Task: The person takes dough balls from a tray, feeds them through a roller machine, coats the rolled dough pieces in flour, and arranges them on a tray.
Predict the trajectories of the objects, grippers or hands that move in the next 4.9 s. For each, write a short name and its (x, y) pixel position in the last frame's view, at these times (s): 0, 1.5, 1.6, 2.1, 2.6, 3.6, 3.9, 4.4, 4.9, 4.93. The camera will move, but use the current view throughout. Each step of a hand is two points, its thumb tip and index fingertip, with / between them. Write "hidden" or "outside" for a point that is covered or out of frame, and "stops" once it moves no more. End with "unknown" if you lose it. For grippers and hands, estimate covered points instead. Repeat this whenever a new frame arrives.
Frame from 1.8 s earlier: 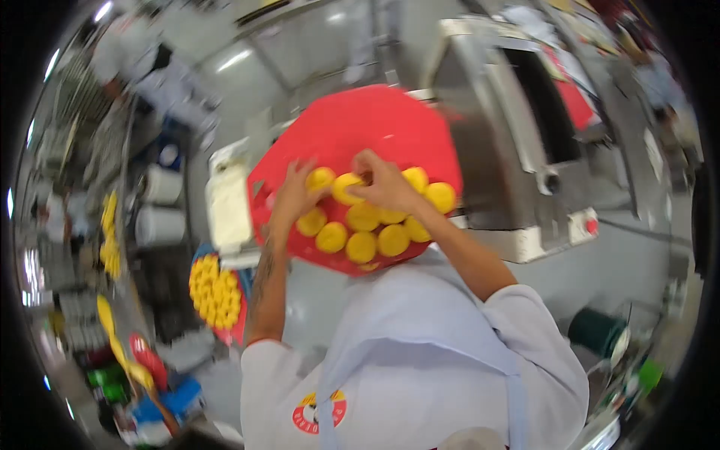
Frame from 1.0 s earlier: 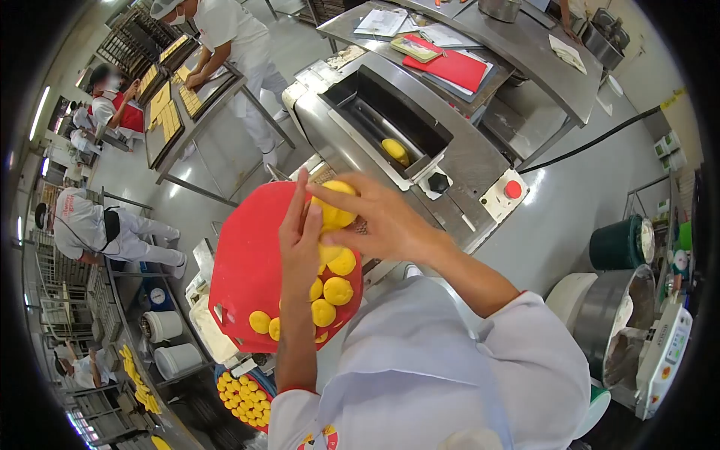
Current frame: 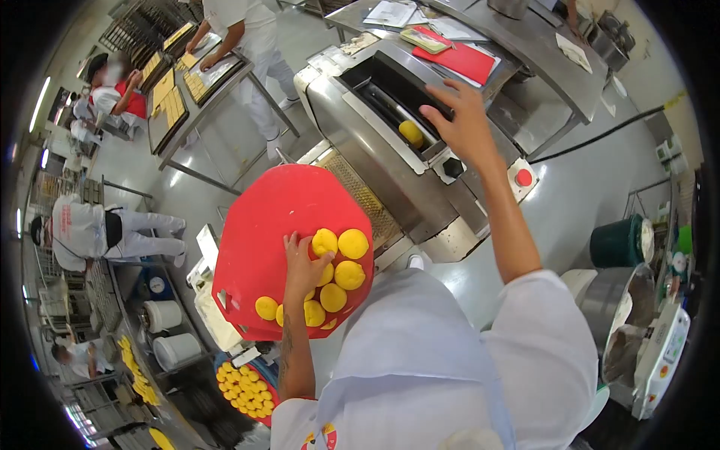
yellow dough ball: (325, 242) (431, 73) (421, 81) hidden hidden hidden hidden hidden hidden hidden
yellow dough ball: (350, 274) (350, 274) (350, 274) (348, 276) (464, 34) hidden hidden hidden hidden hidden
yellow dough ball: (324, 273) (324, 273) (324, 273) (247, 277) (284, 243) (417, 132) hidden hidden hidden hidden
yellow dough ball: (333, 297) (333, 297) (333, 297) (333, 297) (334, 299) (371, 210) (397, 45) hidden hidden hidden
yellow dough ball: (300, 289) (300, 289) (300, 289) (300, 289) (300, 289) (300, 289) (300, 289) (306, 294) (207, 323) (212, 321)
left hand: (327, 256)/(308, 235) (349, 242)/(312, 194) (326, 271)/(309, 237) (250, 278)/(244, 269) (339, 309)/(330, 287) (348, 193)/(356, 170) (301, 254)/(277, 233) (309, 293)/(297, 283) (183, 314)/(195, 308) (195, 309)/(205, 305)
right hand: (434, 101)/(438, 83) (420, 68)/(430, 41) (412, 88)/(417, 70) (345, 280)/(343, 257) (458, 29)/(470, 11) (369, 209)/(361, 170) (389, 54)/(396, 38) (306, 282)/(305, 258) (303, 320)/(298, 303) (302, 320)/(297, 302)

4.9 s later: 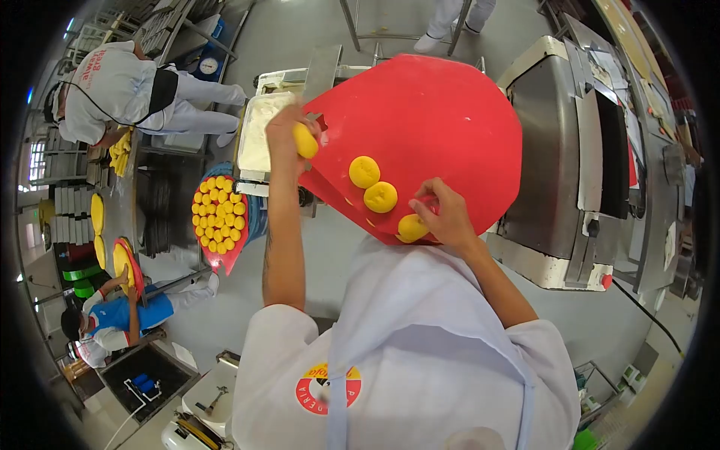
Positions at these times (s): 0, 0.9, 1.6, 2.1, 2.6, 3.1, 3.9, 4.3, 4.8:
yellow dough ball: (413, 227) (658, 145) hidden hidden hidden hidden hidden hidden hidden
yellow dough ball: (304, 139) (334, 208) (623, 191) hidden hidden hidden hidden hidden hidden
yellow dough ball: (364, 172) (345, 188) (546, 204) (685, 230) (643, 177) hidden hidden hidden hidden
yellow dough ball: (380, 197) (380, 197) (376, 201) (510, 221) (576, 209) (617, 193) hidden hidden hidden
bunch of rolled dough pieces: hidden hidden hidden hidden hidden hidden (244, 140) (250, 138) (222, 147)
bunch of rolled dough pieces: hidden hidden hidden hidden hidden hidden (256, 142) (263, 137) (233, 138)
left hand: (306, 111)/(318, 116) (350, 187)/(346, 178) (390, 209)/(375, 186) (553, 194)/(542, 170) (585, 206)/(580, 165) (375, 167)/(370, 150) (242, 146)/(241, 147) (249, 147)/(242, 147) (223, 148)/(229, 146)
right hand: (407, 220)/(414, 199) (653, 148)/(667, 146) (631, 202)/(641, 193) (682, 221)/(689, 213) (584, 225)/(594, 199) (638, 247)/(633, 242) (208, 170)/(217, 163) (251, 141)/(272, 146) (226, 141)/(235, 140)

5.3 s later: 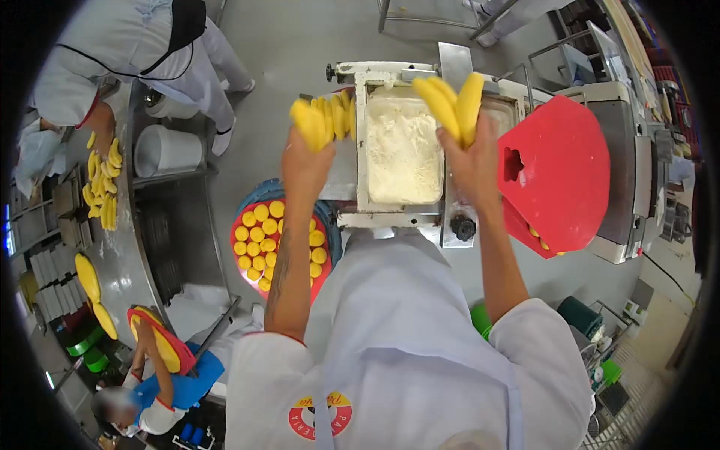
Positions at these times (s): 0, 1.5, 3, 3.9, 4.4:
bunch of rolled dough pieces: (312, 121) (247, 255) hidden hidden hidden
bunch of rolled dough pieces: (452, 107) (363, 195) hidden hidden hidden
bunch of rolled dough pieces: hidden hidden (330, 163) (319, 168) (342, 85)
bunch of rolled dough pieces: (344, 116) (344, 116) (346, 110) (351, 150) (462, 103)
left hand: (325, 141)/(315, 128) (249, 256)/(245, 248) (331, 160)/(316, 157) (336, 175)/(323, 156) (365, 129)/(365, 104)
right hand: (439, 131)/(461, 115) (362, 197)/(356, 180) (325, 122)/(354, 119) (348, 173)/(353, 161) (468, 145)/(494, 112)

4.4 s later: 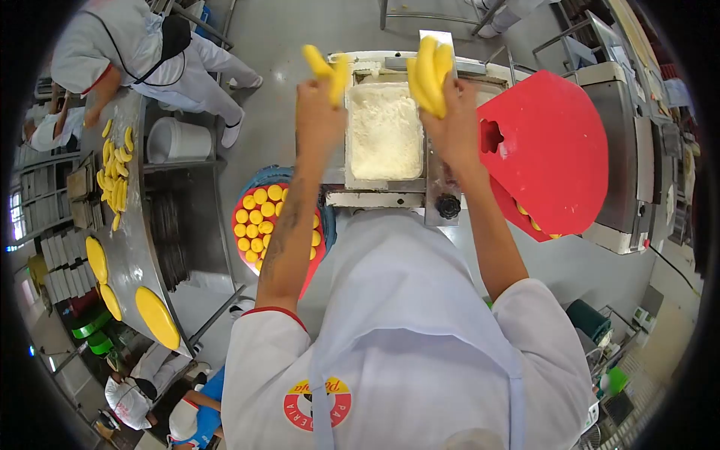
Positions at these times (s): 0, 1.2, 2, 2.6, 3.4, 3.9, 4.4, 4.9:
bunch of rolled dough pieces: (327, 72) (326, 157) (121, 222) stops
bunch of rolled dough pieces: (430, 77) (410, 128) (131, 244) stops
bunch of rolled dough pieces: (315, 110) (315, 110) (315, 110) (312, 99) (360, 132) (408, 160) (386, 122) (380, 72)
left hand: (331, 100)/(328, 78) (288, 181)/(290, 173) (217, 230)/(222, 224) (324, 111)/(303, 111) (352, 147)/(338, 118) (396, 160)/(388, 145) (354, 158)/(359, 139) (352, 104)/(356, 86)
right hand: (427, 108)/(449, 74) (401, 137)/(400, 128) (221, 191)/(231, 189) (304, 157)/(307, 148) (351, 141)/(351, 131) (424, 152)/(417, 149) (408, 146)/(409, 111) (405, 102)/(404, 84)

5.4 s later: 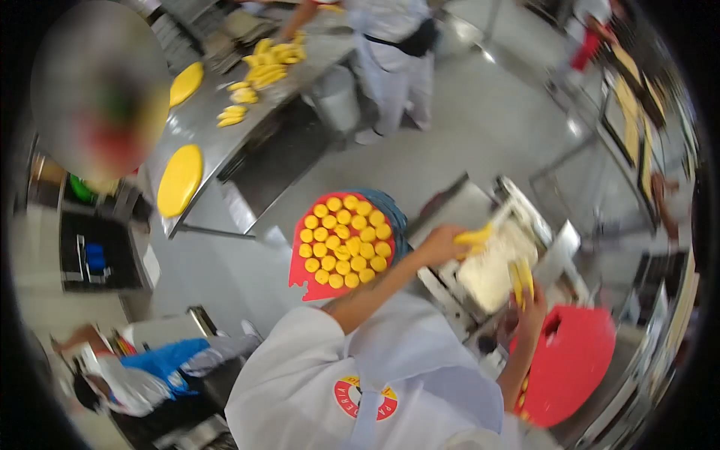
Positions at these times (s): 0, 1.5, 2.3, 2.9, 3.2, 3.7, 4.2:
red plastic tray: (568, 362) (568, 362) (579, 377) outside outside outside outside
left hand: (466, 248)/(466, 239) (523, 268)/(522, 260) (582, 346)/(584, 335) outside outside outside outside
right hand: (526, 284)/(527, 274) (502, 410)/(498, 403) (577, 411)/(574, 408) (579, 443)/(575, 427) outside outside outside

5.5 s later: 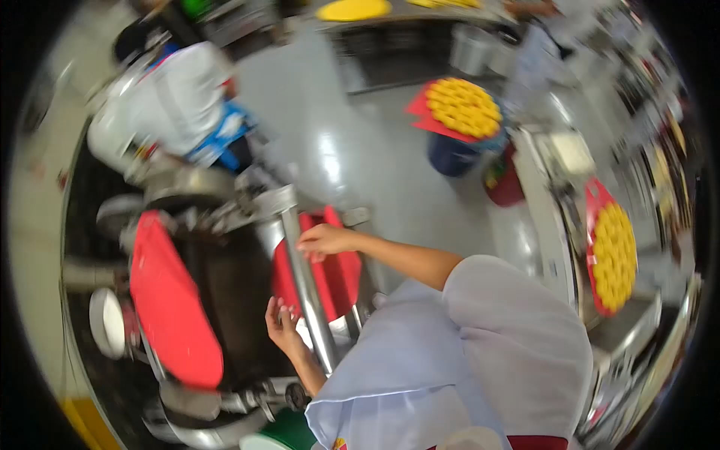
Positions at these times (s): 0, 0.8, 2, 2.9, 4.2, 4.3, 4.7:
red tray full of dough balls: (459, 109) (459, 109) (465, 110) (607, 202) (614, 253) stops
left hand: (284, 306)/(274, 297) (415, 136)/(410, 139) (417, 103)/(410, 110) (587, 134)/(579, 133) (644, 267)/(649, 261) (654, 277)/(659, 271) (631, 286)/(642, 280)
right hand: (301, 246)/(297, 248) (513, 172)/(509, 172) (502, 113)/(499, 114) (618, 266)/(619, 265) (674, 321)/(674, 329) (663, 326)/(666, 333) (653, 338)/(654, 341)

